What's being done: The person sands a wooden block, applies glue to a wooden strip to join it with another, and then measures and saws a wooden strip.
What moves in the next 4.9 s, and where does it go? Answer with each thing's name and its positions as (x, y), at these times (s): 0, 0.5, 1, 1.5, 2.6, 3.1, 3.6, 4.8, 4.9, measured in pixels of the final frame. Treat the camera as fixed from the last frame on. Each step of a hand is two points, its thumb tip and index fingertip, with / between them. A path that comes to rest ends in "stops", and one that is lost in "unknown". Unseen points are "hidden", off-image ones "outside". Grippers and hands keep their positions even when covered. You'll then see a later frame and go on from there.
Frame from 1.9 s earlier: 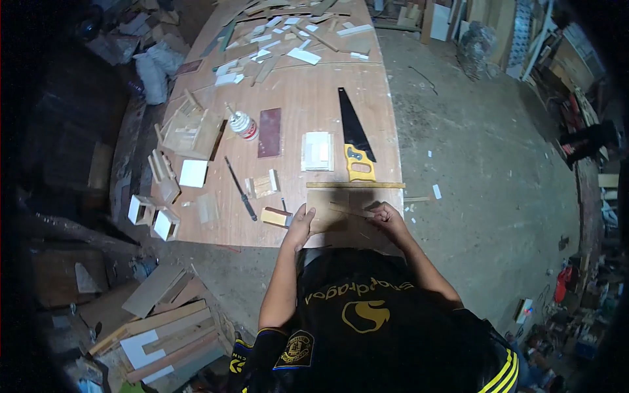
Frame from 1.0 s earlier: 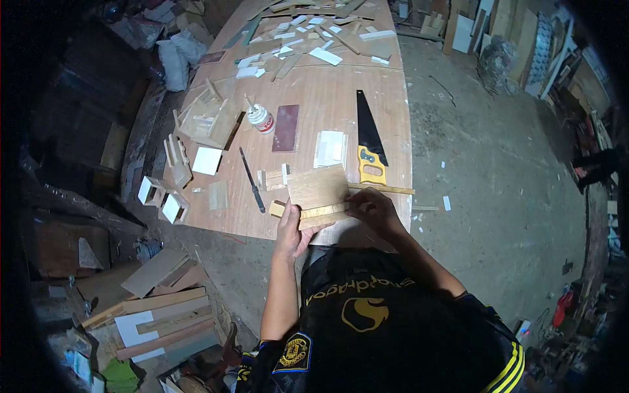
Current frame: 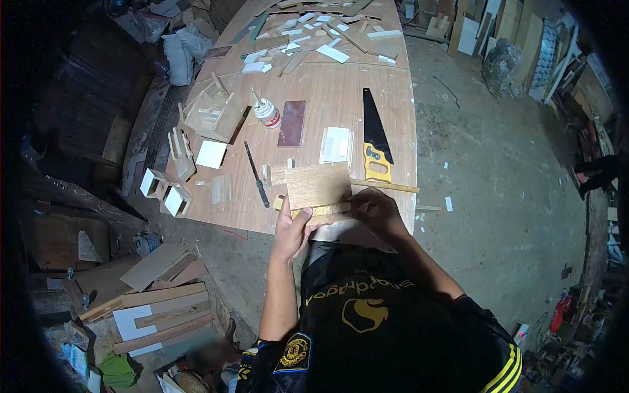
rectangular plywood panel: (319, 194) (325, 193) (335, 198) (351, 210) (350, 219) stops
short wooden strip: (323, 209) (326, 209) (333, 210) (351, 211) (351, 222) stops
left hand: (310, 209)/(304, 187) (315, 206)/(309, 187) (326, 206)/(324, 191) (340, 215)/(339, 209) (326, 232)/(332, 220) stops
right hand: (350, 214)/(351, 200) (353, 214)/(356, 199) (348, 218)/(348, 205) (362, 223)/(359, 216) (369, 230)/(367, 221) stops

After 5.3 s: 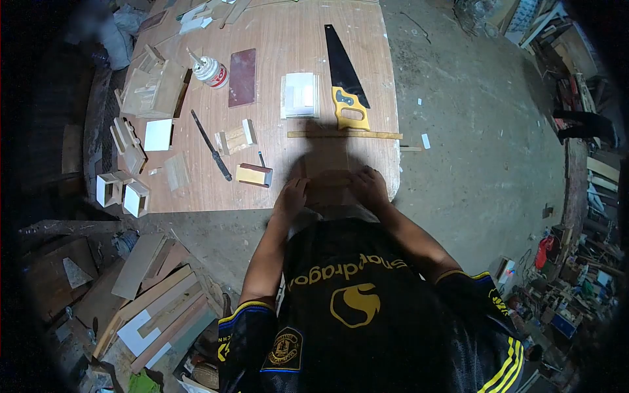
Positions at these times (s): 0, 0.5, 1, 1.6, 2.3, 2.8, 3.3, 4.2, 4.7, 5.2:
short wooden strip: (329, 179) (330, 179) (329, 179) (329, 179) (358, 165) (325, 160) (313, 165) (313, 161) stops
left hand: (303, 193)/(307, 179) (303, 193)/(306, 180) (303, 193)/(307, 180) (303, 193)/(306, 180) (320, 179)/(308, 163) (301, 179)/(294, 164) (298, 179)/(290, 165) (294, 171)/(289, 163) stops
right hand: (352, 185)/(351, 177) (353, 186)/(350, 178) (352, 185)/(350, 176) (352, 185)/(350, 177) (374, 174)/(377, 166) (350, 160)/(348, 152) (336, 156)/(334, 150) stops

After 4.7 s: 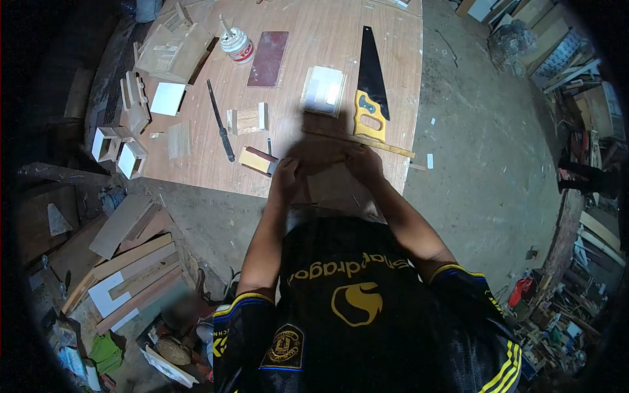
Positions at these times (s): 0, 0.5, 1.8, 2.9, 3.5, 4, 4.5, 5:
short wooden strip: (322, 160) (323, 160) (259, 170) (164, 129) (159, 147) (155, 159) (125, 217) (145, 262)
flat glue spreader stick: (227, 29) (227, 29) (227, 29) (224, 33) (223, 16) (260, 80) (245, 208) (251, 236)
left hand: (302, 167)/(299, 159) (300, 168)/(300, 161) (250, 184)/(250, 177) (156, 120)/(166, 115) (150, 134)/(160, 136) (145, 131)/(156, 122) (100, 201)/(115, 169) (120, 255)/(132, 235)
right hand: (345, 157)/(342, 149) (345, 157)/(343, 150) (270, 176)/(265, 165) (217, 20)/(227, 20) outside (291, 129)/(279, 106) (294, 212)/(294, 190) (316, 237)/(290, 215)

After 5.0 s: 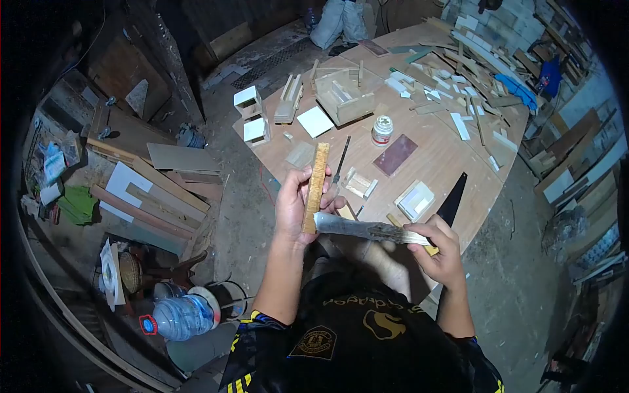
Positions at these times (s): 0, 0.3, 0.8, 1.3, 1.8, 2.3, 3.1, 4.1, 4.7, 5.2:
flat glue spreader stick: (371, 230) (374, 233) (365, 231) (366, 213) (357, 227) (351, 210) (350, 223) (353, 201) (347, 227) (358, 212)
left hand: (306, 169)/(327, 170) (315, 169)/(334, 171) (310, 172)/(330, 175) (307, 164)/(328, 168) (306, 162)/(325, 167) (301, 161)/(319, 169) (297, 165)/(315, 171) (298, 168)/(315, 173) (303, 166)/(318, 175) (312, 169)/(327, 184)
right hand: (409, 246)/(410, 226) (414, 246)/(413, 228) (408, 243)/(406, 225) (406, 235)/(405, 215) (405, 234)/(402, 215) (393, 231)/(390, 212) (395, 233)/(392, 213) (395, 225)/(395, 204) (395, 233)/(392, 213) (405, 227)/(402, 206)

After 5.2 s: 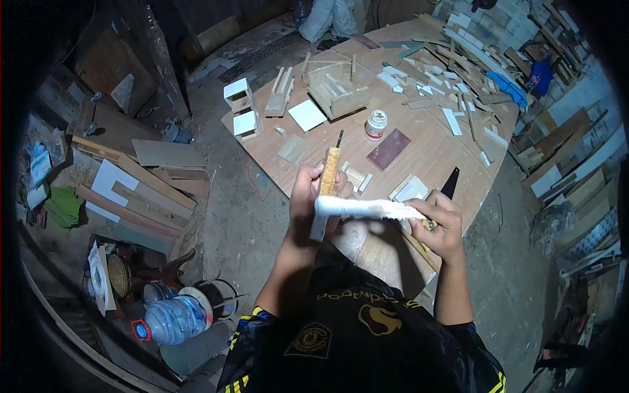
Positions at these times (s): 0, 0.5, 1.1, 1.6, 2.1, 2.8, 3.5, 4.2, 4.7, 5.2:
short wooden strip: (325, 193) (332, 196) (334, 194) (337, 194) (336, 194) (340, 198) (343, 198) (348, 201) stops
flat glue spreader stick: (369, 208) (380, 195) (375, 210) (374, 205) (374, 211) (386, 198) (392, 191) (392, 196) (396, 183) (388, 198)
left hand: (319, 163)/(336, 180) (325, 164)/(341, 179) (328, 165)/(344, 180) (330, 165)/(346, 182) (333, 166)/(347, 184) (332, 167)/(349, 185) (341, 167)/(358, 179) (347, 170)/(360, 183) (348, 170)/(356, 192) (345, 172)/(358, 187)
right hand: (412, 222)/(410, 202) (418, 220)/(419, 200) (417, 224)/(417, 203) (417, 223)/(418, 204) (422, 226)/(419, 213) (422, 229)/(428, 210) (425, 226)/(430, 208) (427, 225)/(431, 210) stops

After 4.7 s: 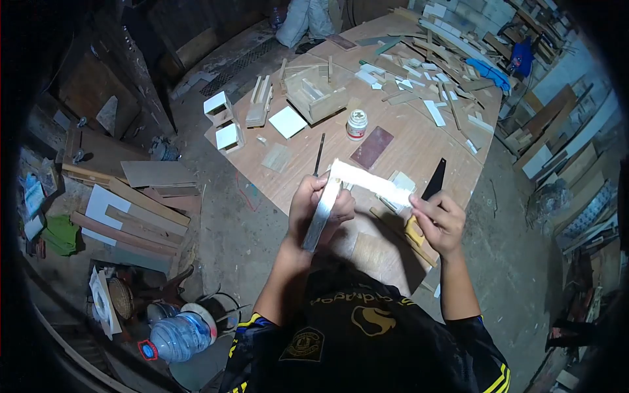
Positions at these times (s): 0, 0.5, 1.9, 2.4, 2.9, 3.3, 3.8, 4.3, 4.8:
flat glue spreader stick: (374, 184) (366, 200) (372, 206) (374, 192) (379, 182) (384, 190) (378, 192) (387, 183) (380, 192)
left hand: (322, 177)/(332, 198) (320, 179)/(334, 193) (323, 182)/(347, 181) (321, 188)/(343, 192) (326, 187)/(341, 194) (330, 185)/(345, 192) (330, 182)/(344, 190) (331, 183)/(352, 187) (332, 183)/(350, 184)
right hand: (411, 218)/(412, 203) (411, 220)/(410, 208) (420, 202)/(408, 207) (420, 197)/(409, 200) (425, 194)/(415, 196) (429, 194)/(418, 196) (422, 197)/(412, 200) (428, 192)/(416, 195) (425, 198)/(415, 200)

